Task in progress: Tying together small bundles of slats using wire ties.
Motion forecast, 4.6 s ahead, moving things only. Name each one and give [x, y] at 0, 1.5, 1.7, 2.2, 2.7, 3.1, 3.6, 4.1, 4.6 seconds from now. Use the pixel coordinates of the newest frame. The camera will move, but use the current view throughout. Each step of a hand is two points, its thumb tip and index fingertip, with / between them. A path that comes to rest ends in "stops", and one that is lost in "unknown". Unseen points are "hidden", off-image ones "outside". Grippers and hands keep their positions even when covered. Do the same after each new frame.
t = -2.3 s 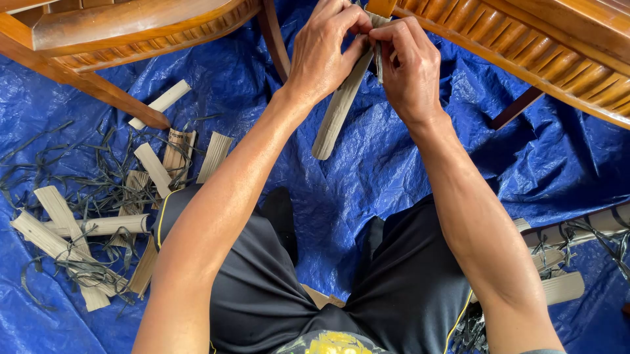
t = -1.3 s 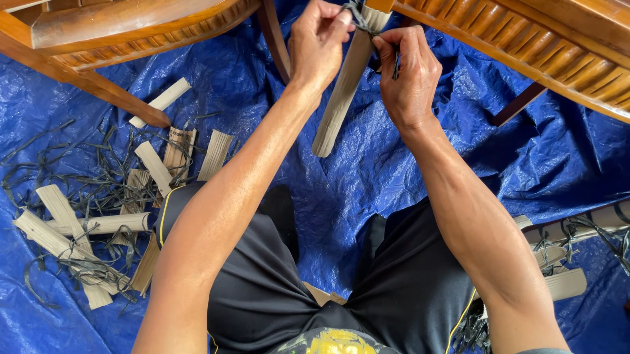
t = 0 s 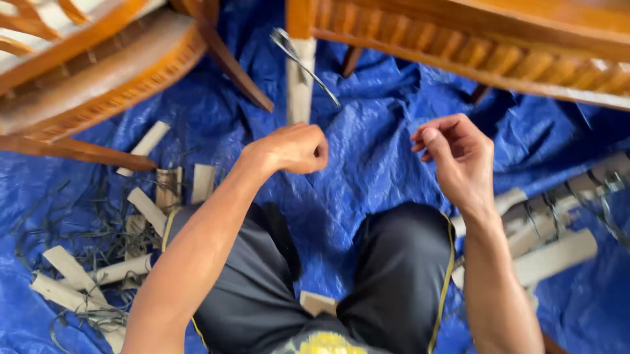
dark grey plastic tie: hidden [489, 312] [523, 352] [473, 174] [412, 112] [386, 106] [374, 82] [359, 82] [348, 89]
left hand: [318, 161]/[321, 162] [394, 157]/[398, 146] [401, 152]/[404, 142] [478, 189]/[466, 201] [387, 102]/[371, 112] [337, 57]/[349, 30] [346, 50]/[335, 61] [337, 62]/[324, 75] [344, 92]/[337, 79]
right hand: [429, 128]/[425, 133] [489, 307]/[486, 313] [537, 352]/[531, 352] [435, 218]/[444, 220] [423, 75]/[418, 69] [369, 70]/[362, 64] [383, 103]/[379, 111] [347, 114]/[339, 129] [344, 101]/[355, 105]

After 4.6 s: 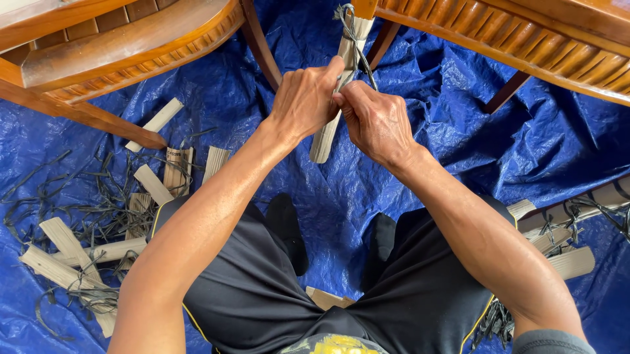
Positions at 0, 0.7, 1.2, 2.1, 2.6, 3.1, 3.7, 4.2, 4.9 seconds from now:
dark grey plastic tie: [341, 85] [335, 84] [348, 75] [353, 66] [353, 79] [350, 63] [350, 70] [355, 68] [345, 64]
left hand: [336, 89]/[330, 75] [345, 75]/[333, 84] [350, 95]/[340, 97] [335, 76]/[338, 68] [348, 60]/[351, 80] [317, 43]/[318, 42] [287, 29]/[298, 33] [350, 72]/[347, 67] [334, 71]/[327, 71]
right hand: [336, 95]/[347, 101] [352, 82]/[351, 73] [355, 75]/[358, 70] [344, 78]/[341, 70] [360, 84]/[354, 74] [362, 70]/[371, 72] [368, 72]/[378, 74] [351, 65]/[357, 65] [352, 59]/[349, 58]

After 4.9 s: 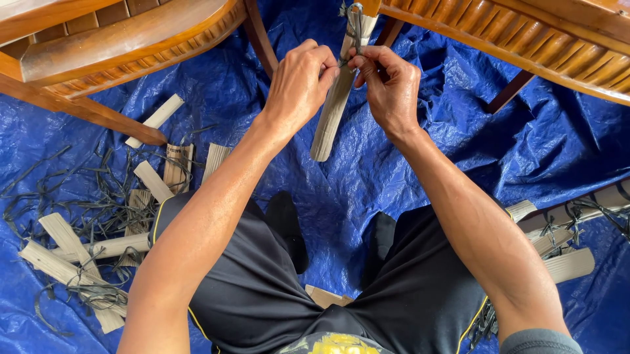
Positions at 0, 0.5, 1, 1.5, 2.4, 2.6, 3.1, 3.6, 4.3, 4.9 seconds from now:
dark grey plastic tie: [348, 60] [337, 64] [342, 70] [356, 78] [347, 62] [351, 64] [353, 65] [342, 66] stops
left hand: [337, 67]/[330, 67] [357, 58]/[346, 62] [342, 69]/[347, 53] [351, 61]/[343, 62] [336, 52]/[335, 57] [329, 49]/[329, 56] [325, 46]/[323, 48] [317, 42]/[316, 39] [247, 52]/[242, 43] [199, 64]/[191, 50]
right hand: [355, 56]/[352, 54] [347, 66]/[349, 62] [347, 68]/[344, 64] [356, 64]/[363, 57] [362, 67]/[367, 66] [367, 64]/[374, 66] [370, 68]/[378, 69] [365, 70]/[367, 62] [288, 104]/[278, 98] [212, 99]/[206, 94]

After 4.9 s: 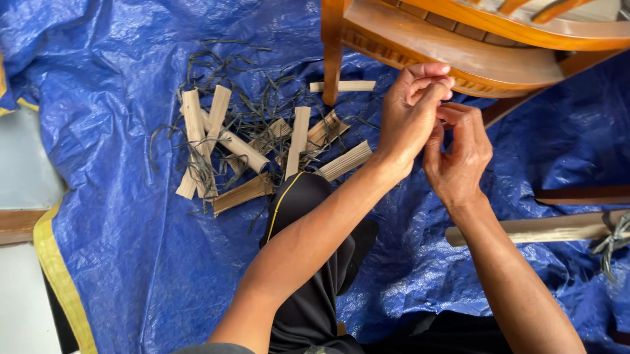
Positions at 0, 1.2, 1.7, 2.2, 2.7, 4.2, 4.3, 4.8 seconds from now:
dark grey plastic tie: hidden hidden hidden outside outside [555, 269] [550, 205] [519, 150]
left hand: [445, 85]/[444, 70] [548, 179]/[554, 172] [590, 270]/[600, 266] [572, 279]/[585, 277] outside [465, 143]/[460, 141] [459, 122]/[464, 122] [507, 135]/[509, 133]
right hand: [435, 118]/[439, 112] [583, 288]/[601, 283] outside outside outside [562, 251]/[545, 244] [546, 208]/[537, 208] [528, 165]/[522, 153]

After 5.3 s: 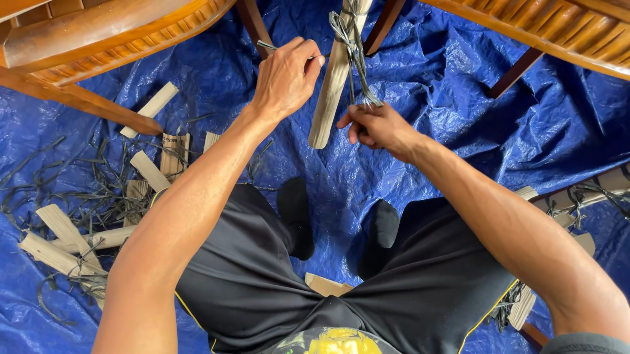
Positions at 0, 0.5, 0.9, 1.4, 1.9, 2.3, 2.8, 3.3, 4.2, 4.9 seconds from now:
dark grey plastic tie: [350, 83] [352, 72] [342, 74] [354, 75] [347, 85] [343, 74] [343, 78] [346, 68] [352, 70] [343, 66]
left hand: [321, 56]/[314, 61] [332, 70]/[328, 66] [335, 78]/[329, 74] [346, 93]/[340, 85] [354, 93]/[348, 86] [326, 51]/[338, 48] [344, 57]/[325, 78] [331, 55]/[331, 67] [342, 60]/[338, 62] [349, 73]/[344, 66]
right hand: [351, 107]/[342, 127] [344, 102]/[355, 108] [346, 91]/[355, 87] [354, 71]/[361, 60] [339, 81]/[336, 63] [344, 71]/[341, 70] [348, 84]/[350, 73] [357, 72]/[365, 72] [355, 71]/[368, 77] [350, 75]/[350, 65]

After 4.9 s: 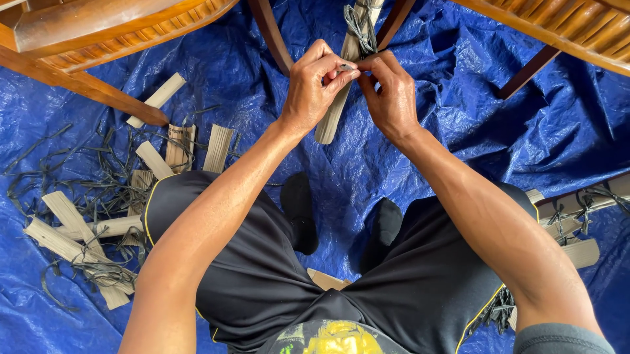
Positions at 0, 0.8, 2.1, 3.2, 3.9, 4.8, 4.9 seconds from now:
left hand: [359, 74]/[354, 67] [346, 73]/[337, 76] [346, 69]/[346, 61] [354, 71]/[348, 67] [355, 64]/[359, 56] [342, 55]/[340, 54] [342, 54]/[339, 52]
right hand: [359, 76]/[360, 66] [371, 75]/[361, 65] [355, 77]/[354, 66] [361, 68]/[367, 58] [364, 68]/[370, 61] [364, 72]/[373, 74] [366, 73]/[376, 75]

